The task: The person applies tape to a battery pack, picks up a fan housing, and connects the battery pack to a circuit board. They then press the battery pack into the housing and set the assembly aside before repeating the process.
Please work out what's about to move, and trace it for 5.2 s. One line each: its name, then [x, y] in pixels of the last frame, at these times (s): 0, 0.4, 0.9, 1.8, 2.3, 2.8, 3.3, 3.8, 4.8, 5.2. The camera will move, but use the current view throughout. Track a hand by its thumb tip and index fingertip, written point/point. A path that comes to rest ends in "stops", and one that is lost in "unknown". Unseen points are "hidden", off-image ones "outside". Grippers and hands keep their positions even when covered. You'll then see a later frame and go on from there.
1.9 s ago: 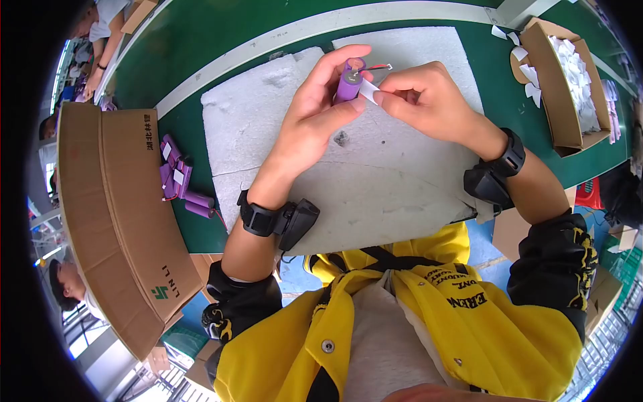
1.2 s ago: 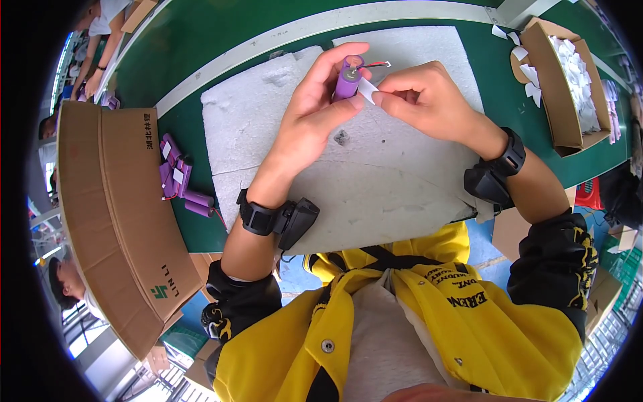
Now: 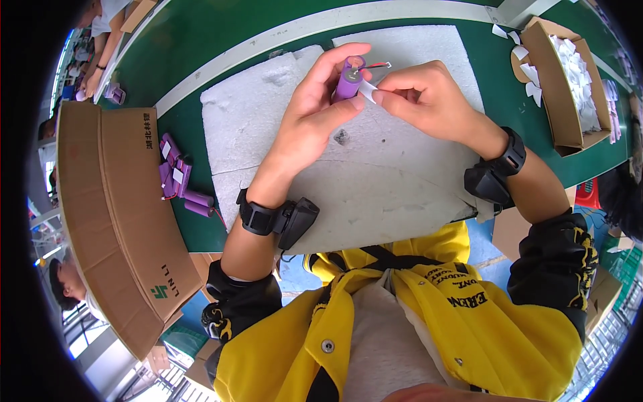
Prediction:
white tape backing paper: [369, 90] [368, 90] [367, 90] [366, 87] [366, 88] [365, 87] [366, 86] [373, 81] [374, 79] [382, 73]
left hand: [360, 103]/[367, 48] [361, 102]/[367, 48] [361, 101]/[368, 48] [361, 100]/[366, 46] [359, 99]/[365, 45] [359, 97]/[364, 44] [363, 95]/[365, 41] [366, 94]/[363, 42] [350, 74]/[354, 39] [339, 65]/[347, 35]
right hand: [379, 99]/[386, 101] [380, 98]/[386, 100] [379, 96]/[385, 99] [378, 96]/[384, 99] [378, 96]/[383, 97] [377, 92]/[381, 94] [374, 90]/[371, 86] [376, 90]/[365, 78] [377, 92]/[370, 82] [381, 88]/[385, 82]

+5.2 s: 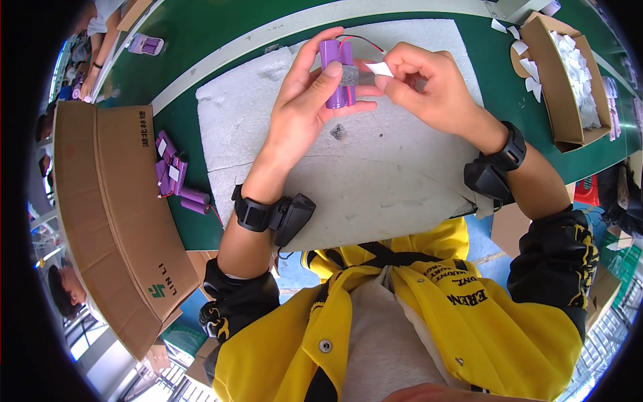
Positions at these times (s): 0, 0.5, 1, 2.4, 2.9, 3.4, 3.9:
left hand: [337, 61]/[345, 32] [337, 61]/[344, 31] [351, 74]/[356, 38] [355, 75]/[358, 40] [357, 77]/[359, 43] stops
right hand: [379, 84]/[383, 79] [379, 83]/[385, 78] [377, 87]/[368, 76] [376, 84]/[375, 81] [378, 81]/[379, 77] [379, 80]/[376, 74] [379, 79]/[376, 73]

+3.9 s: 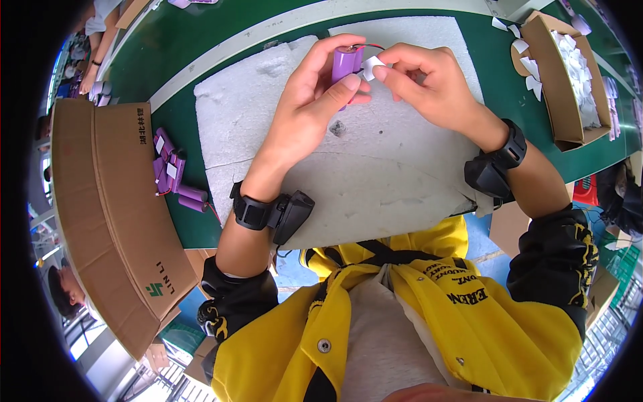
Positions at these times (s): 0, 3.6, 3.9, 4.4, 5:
purple battery pack with wires: [347, 69] [307, 74] [303, 73] [317, 77] [326, 52]
white tape backing paper: [372, 67] [388, 27] [563, 44] hidden hidden
lilac handheld fan housing: hidden [625, 113] [625, 113] [603, 96] hidden
left hand: [359, 76]/[362, 41] [306, 58]/[310, 35] [306, 56]/[311, 40] [321, 63]/[317, 44] [319, 40]/[318, 23]
right hand: [378, 75]/[375, 70] [395, 36]/[398, 33] [564, 46]/[569, 43] [597, 108]/[600, 108] unknown

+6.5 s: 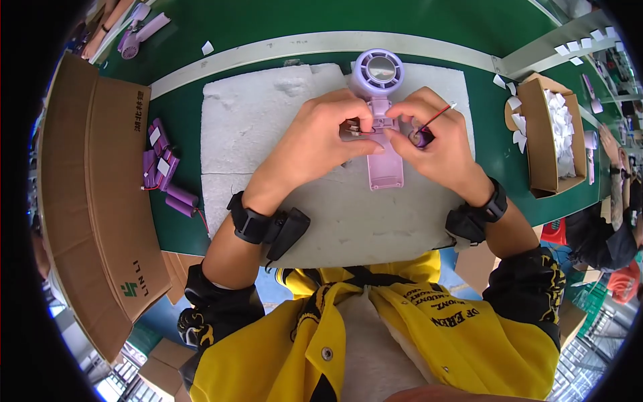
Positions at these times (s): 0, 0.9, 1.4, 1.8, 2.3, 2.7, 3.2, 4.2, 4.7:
purple battery pack with wires: [422, 137] [406, 149] [402, 151] [402, 147] [403, 141] [397, 147] [397, 148] hidden hidden
small green circuit board: [354, 128] [360, 135] [363, 139] [361, 130] [355, 137] [353, 136] [356, 124] [360, 113] [373, 112]
left hand: [371, 151]/[361, 130] [358, 147]/[368, 130] [348, 139]/[367, 132] [378, 144]/[370, 138] [370, 121]/[367, 125] [366, 129]/[368, 124] [360, 139]/[370, 125] [354, 133]/[367, 103] [356, 129]/[377, 105]
right hand: [391, 132]/[394, 113] [381, 147]/[380, 134] [383, 146]/[382, 137] [382, 151]/[382, 136] [370, 143]/[377, 126] [381, 135]/[377, 125] stops

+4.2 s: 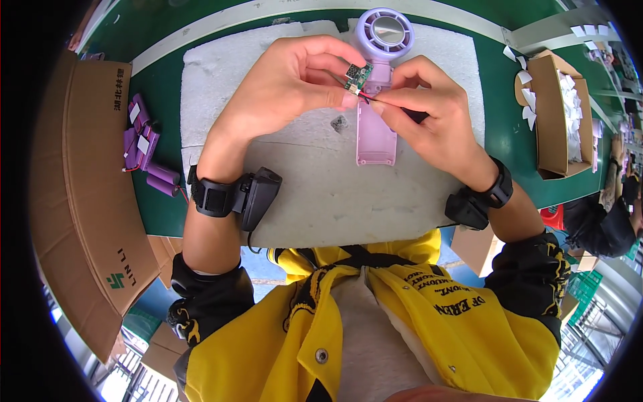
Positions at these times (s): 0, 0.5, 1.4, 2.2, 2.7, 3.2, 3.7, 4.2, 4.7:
purple battery pack with wires: hidden hidden [399, 124] [404, 122] [409, 122] [425, 112] [424, 111] [424, 109] [428, 121]
small green circuit board: [358, 78] [373, 79] [381, 83] [387, 84] [385, 83] [382, 89] [381, 90] [383, 86] [386, 94]
left hand: [351, 100]/[366, 68] [353, 97]/[377, 70] [358, 93]/[371, 72] [361, 97]/[373, 79] [360, 95]/[377, 79] [365, 103]/[385, 77] [361, 101]/[383, 79] [360, 90]/[383, 74] [367, 105]/[395, 86]
right hand: [380, 108]/[376, 97] [381, 107]/[379, 97] [377, 96]/[386, 69] [384, 96]/[385, 68] [387, 94]/[389, 75] [401, 95]/[397, 76] [400, 97]/[395, 79] [397, 89]/[401, 74] [413, 132]/[412, 112]

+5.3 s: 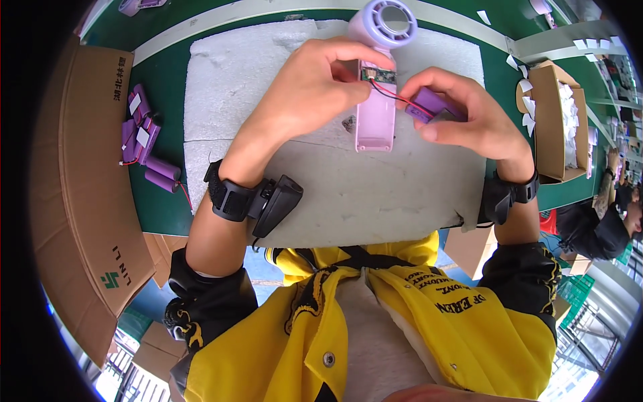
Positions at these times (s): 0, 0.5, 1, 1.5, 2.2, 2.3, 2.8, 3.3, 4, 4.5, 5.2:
purple battery pack with wires: [434, 108] [449, 109] [412, 138] [378, 125] [383, 121] [382, 122] [384, 113] [395, 147] outside outside outside
lilac handheld fan housing: [379, 70] [376, 73] [376, 72] [373, 71] [376, 71] [376, 72] [378, 69] [394, 86] outside outside outside
small green circuit board: [378, 75] [377, 78] [376, 78] [379, 79] [384, 83] [382, 84] [378, 75] [387, 100] outside outside outside
lilac handheld fan housing: hidden hidden hidden hidden hidden hidden hidden outside outside outside [402, 149]
left hand: [365, 96]/[387, 75] [369, 94]/[383, 69] [372, 90]/[382, 67] [366, 85]/[381, 68] [367, 84]/[387, 68] [367, 84]/[387, 69] [370, 105]/[382, 73] [388, 124]/[397, 88] [350, 46]/[351, 19] [385, 38]/[385, 29] [389, 75]/[404, 39]
right hand: [424, 141]/[404, 100] [486, 138]/[405, 71] [424, 188]/[399, 73] [394, 160]/[384, 94] [394, 156]/[388, 112] [393, 155]/[388, 111] [378, 133]/[391, 90] [389, 112]/[398, 106] [380, 6]/outside outside [279, 140]/[239, 132]

